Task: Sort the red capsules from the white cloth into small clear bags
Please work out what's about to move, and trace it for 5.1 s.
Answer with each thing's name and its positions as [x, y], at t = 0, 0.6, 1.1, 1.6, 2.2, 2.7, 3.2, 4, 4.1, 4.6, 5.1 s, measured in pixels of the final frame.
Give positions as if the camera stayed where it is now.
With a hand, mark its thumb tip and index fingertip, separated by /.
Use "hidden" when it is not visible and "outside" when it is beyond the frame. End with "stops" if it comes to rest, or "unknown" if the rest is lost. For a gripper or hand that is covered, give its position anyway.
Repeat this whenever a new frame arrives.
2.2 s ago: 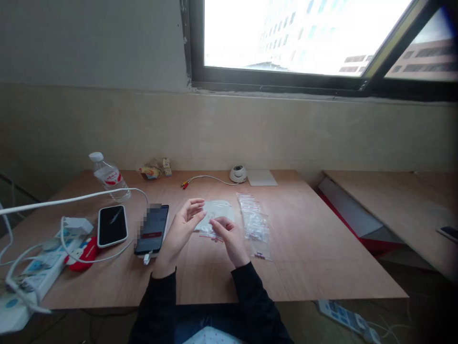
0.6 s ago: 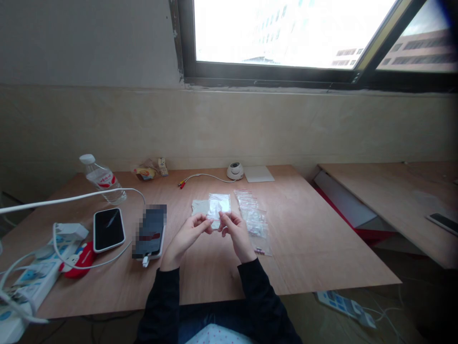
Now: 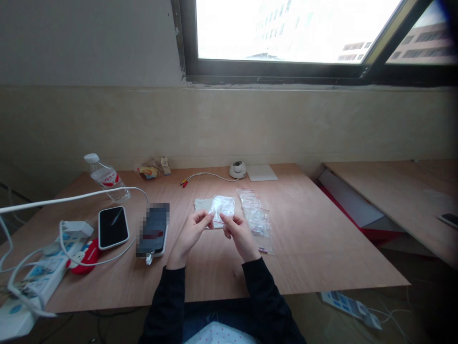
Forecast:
small clear zip bag: [223, 209] [215, 201] [212, 199] [216, 198] [220, 199] [224, 201] [201, 211] [185, 213] stops
smartphone with charging cable: [154, 229] [154, 229] [154, 229] [154, 229] [154, 229] [154, 229] [154, 229] [151, 221] [150, 219] stops
left hand: [215, 215]/[213, 226] [213, 213]/[213, 217] [216, 216]/[216, 218] [216, 215]/[217, 215] [216, 216]/[218, 219] [217, 215]/[218, 215] [184, 218]/[173, 210] [161, 235]/[131, 229] [160, 232]/[131, 227] [152, 227]/[134, 225] [130, 222]/[101, 219]
right hand: [223, 216]/[229, 228] [223, 216]/[223, 217] [223, 215]/[221, 218] [225, 213]/[223, 214] [222, 216]/[219, 218] [221, 216]/[217, 218] [199, 215]/[197, 228] [193, 216]/[196, 209] [192, 216]/[193, 207] [180, 228]/[179, 220] [179, 230]/[178, 219]

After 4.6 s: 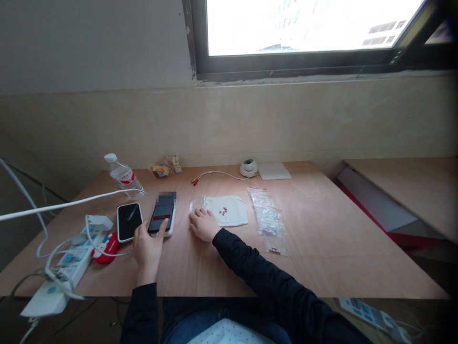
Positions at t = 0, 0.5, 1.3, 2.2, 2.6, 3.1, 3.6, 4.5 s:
small clear zip bag: [276, 245] [276, 245] [276, 245] [274, 242] [254, 238] [247, 238] [243, 239] [232, 236]
smartphone in white case: [130, 221] [129, 218] [145, 211] [139, 215] stops
bunch of red capsules: [275, 250] [275, 250] [275, 250] [274, 250] [253, 248] hidden hidden hidden
left hand: [165, 222]/[149, 220] [145, 217]/[119, 213] [151, 211]/[143, 202] [221, 230]/[224, 230] [250, 226]/[252, 224] [243, 226]/[248, 220] [240, 228]/[244, 228] [229, 223]/[233, 226]
right hand: [191, 224]/[191, 216] [191, 226]/[190, 216] [223, 219]/[222, 207] [278, 227]/[281, 226] [257, 225]/[256, 228] [243, 220]/[241, 231] [241, 226]/[239, 237] [232, 223]/[232, 236]

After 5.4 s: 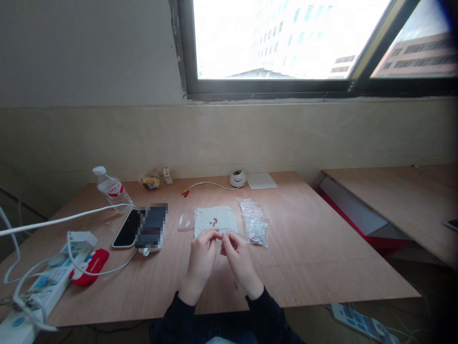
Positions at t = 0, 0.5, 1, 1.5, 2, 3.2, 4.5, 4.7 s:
small clear zip bag: [220, 247] [222, 243] [227, 248] [218, 239] [230, 237] [238, 238] [216, 251] [213, 247]
bunch of red capsules: hidden hidden hidden hidden [204, 249] [215, 220] stops
left hand: [216, 238]/[223, 239] [218, 239]/[219, 226] [218, 248]/[229, 245] [212, 238]/[221, 237] [210, 240]/[213, 233] [203, 235]/[203, 228] [217, 234]/[222, 234] [213, 230]/[218, 227]
right hand: [223, 235]/[225, 250] [223, 233]/[225, 230] [226, 232]/[223, 230] [205, 248]/[227, 223] [216, 240]/[238, 223] [226, 236]/[242, 224] [215, 240]/[211, 242] [214, 241]/[214, 255]

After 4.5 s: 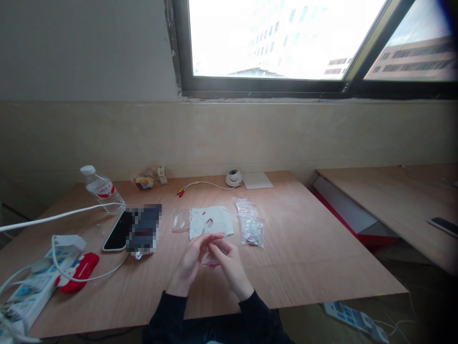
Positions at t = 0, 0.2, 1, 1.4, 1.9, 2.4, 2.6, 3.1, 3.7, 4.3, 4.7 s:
small clear zip bag: [210, 254] [208, 249] [206, 240] [207, 249] [212, 251] [206, 238] [214, 228] stops
left hand: [212, 236]/[217, 236] [207, 232]/[213, 229] [199, 228]/[205, 221] [205, 232]/[215, 230] [207, 230]/[218, 226] [198, 226]/[206, 217] [203, 229]/[203, 216] [214, 238]/[206, 223] [212, 235]/[201, 218] [214, 236]/[212, 242] [211, 233]/[210, 235]
right hand: [210, 243]/[206, 244] [209, 244]/[209, 257] [209, 244]/[215, 267] [224, 234]/[222, 233] [215, 240]/[205, 248] [210, 246]/[202, 255] [213, 242]/[207, 244] [219, 237]/[228, 216] [222, 234]/[222, 238] stops

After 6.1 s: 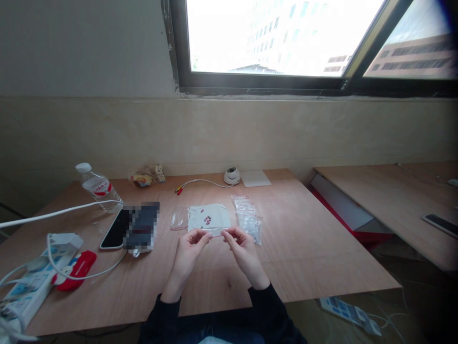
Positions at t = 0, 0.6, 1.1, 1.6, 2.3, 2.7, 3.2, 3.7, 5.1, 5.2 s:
small clear zip bag: [215, 228] [215, 230] [215, 229] [216, 230] [223, 233] [223, 232] [222, 234] [217, 232] [181, 216] [181, 216]
left hand: [212, 236]/[211, 238] [214, 236]/[215, 239] [215, 236]/[215, 239] [214, 235]/[216, 238] [214, 234]/[214, 250] [213, 237]/[212, 245] [212, 238]/[210, 244] [208, 240]/[202, 249] unknown
right hand: [224, 232]/[222, 236] [217, 236]/[217, 239] [219, 235]/[218, 238] [218, 235]/[218, 239] [214, 241]/[216, 252] [215, 241]/[218, 255] [215, 242]/[226, 260] [212, 245]/[233, 256] [185, 239]/[183, 235] [185, 240]/[183, 236]

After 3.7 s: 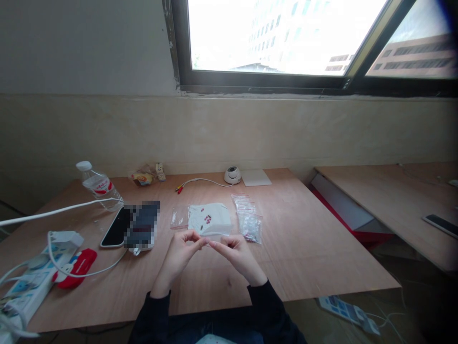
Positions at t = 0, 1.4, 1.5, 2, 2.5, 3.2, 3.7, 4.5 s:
small clear zip bag: [218, 231] [180, 215] stops
right hand: [212, 244]/[233, 255] [185, 238]/[183, 234] [186, 239]/[183, 234] [184, 240]/[184, 236] [182, 241]/[181, 233] [214, 228]/[216, 215] [214, 231]/[219, 217] [257, 219]/[254, 209]

